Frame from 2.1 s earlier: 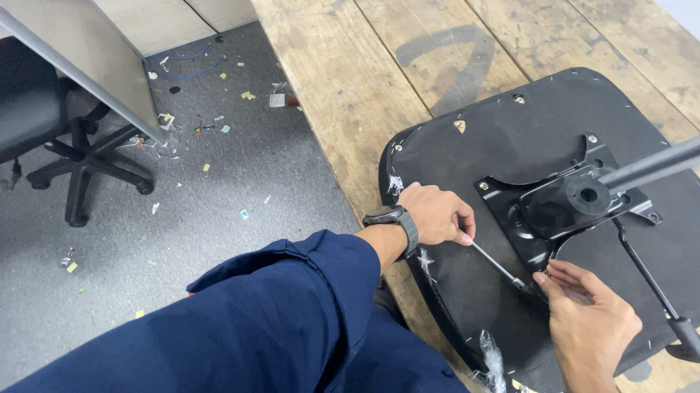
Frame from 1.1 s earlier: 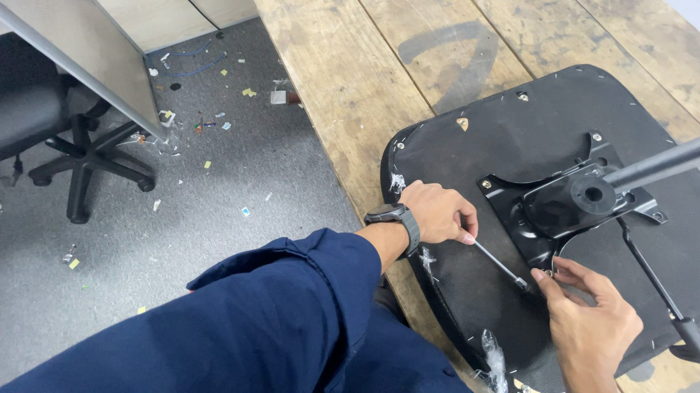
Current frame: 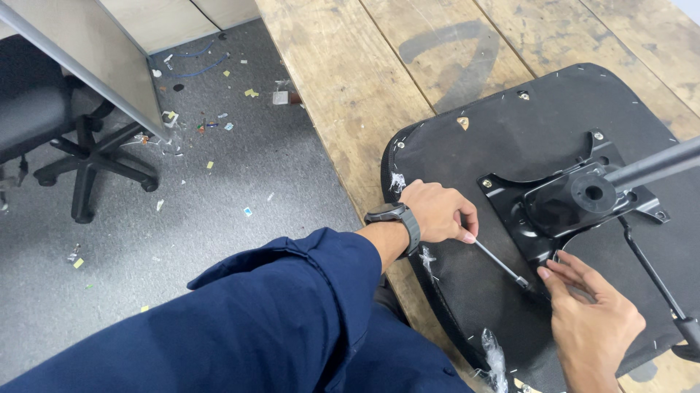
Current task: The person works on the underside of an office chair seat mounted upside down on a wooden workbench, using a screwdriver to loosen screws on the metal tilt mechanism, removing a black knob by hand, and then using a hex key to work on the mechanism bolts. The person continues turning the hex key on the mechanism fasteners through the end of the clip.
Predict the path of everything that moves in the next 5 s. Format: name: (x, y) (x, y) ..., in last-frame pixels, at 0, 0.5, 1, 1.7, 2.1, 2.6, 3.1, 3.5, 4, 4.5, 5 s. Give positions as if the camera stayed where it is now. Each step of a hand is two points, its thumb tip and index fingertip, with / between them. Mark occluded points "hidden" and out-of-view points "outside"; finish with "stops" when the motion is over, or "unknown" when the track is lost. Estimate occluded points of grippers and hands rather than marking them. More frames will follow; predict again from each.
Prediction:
right hand: (545, 273)/(562, 256) (551, 275)/(566, 259) (546, 269)/(563, 265) (543, 275)/(550, 271) (542, 276)/(547, 271) (545, 273)/(552, 273) stops

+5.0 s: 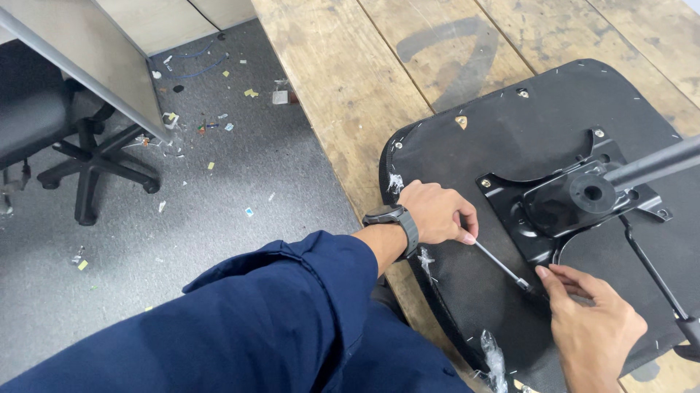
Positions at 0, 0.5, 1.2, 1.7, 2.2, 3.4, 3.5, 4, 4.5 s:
small metal screw: (546, 267) (545, 269) (548, 272) (536, 282) (543, 279) stops
right hand: (544, 272)/(556, 271) (548, 275)/(552, 271) (549, 280)/(557, 274) (538, 289)/(544, 278) stops

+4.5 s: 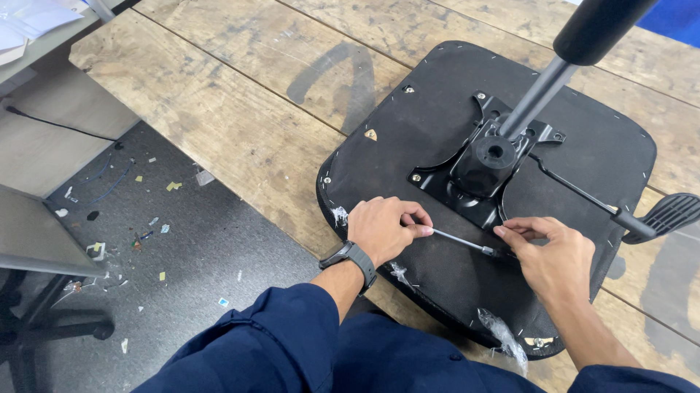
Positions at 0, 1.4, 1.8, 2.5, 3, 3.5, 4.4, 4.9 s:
right hand: (500, 233)/(509, 224) (503, 232)/(503, 221) (500, 225)/(506, 220) (506, 220)/(513, 219) (504, 225)/(511, 222) stops

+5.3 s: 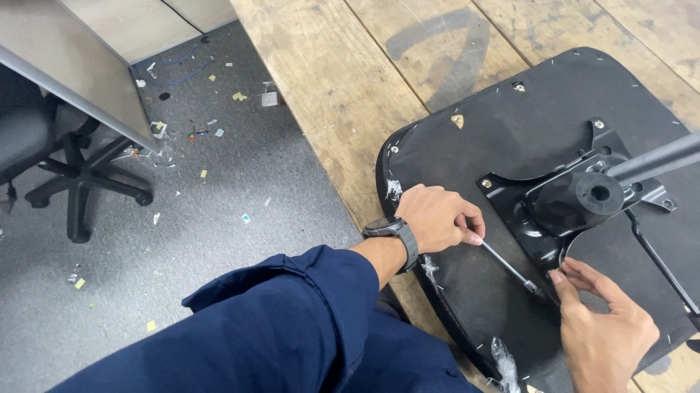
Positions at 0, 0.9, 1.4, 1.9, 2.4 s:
screwdriver with silver shaft and black handle: (515, 273) (512, 277) (509, 283) stops
small metal screw: (560, 269) (553, 278) (549, 284) (544, 282) (542, 278)
right hand: (559, 277)/(571, 269) (552, 278)/(573, 264) (551, 286)/(571, 271) (543, 289)/(560, 273) (541, 285)/(552, 278)

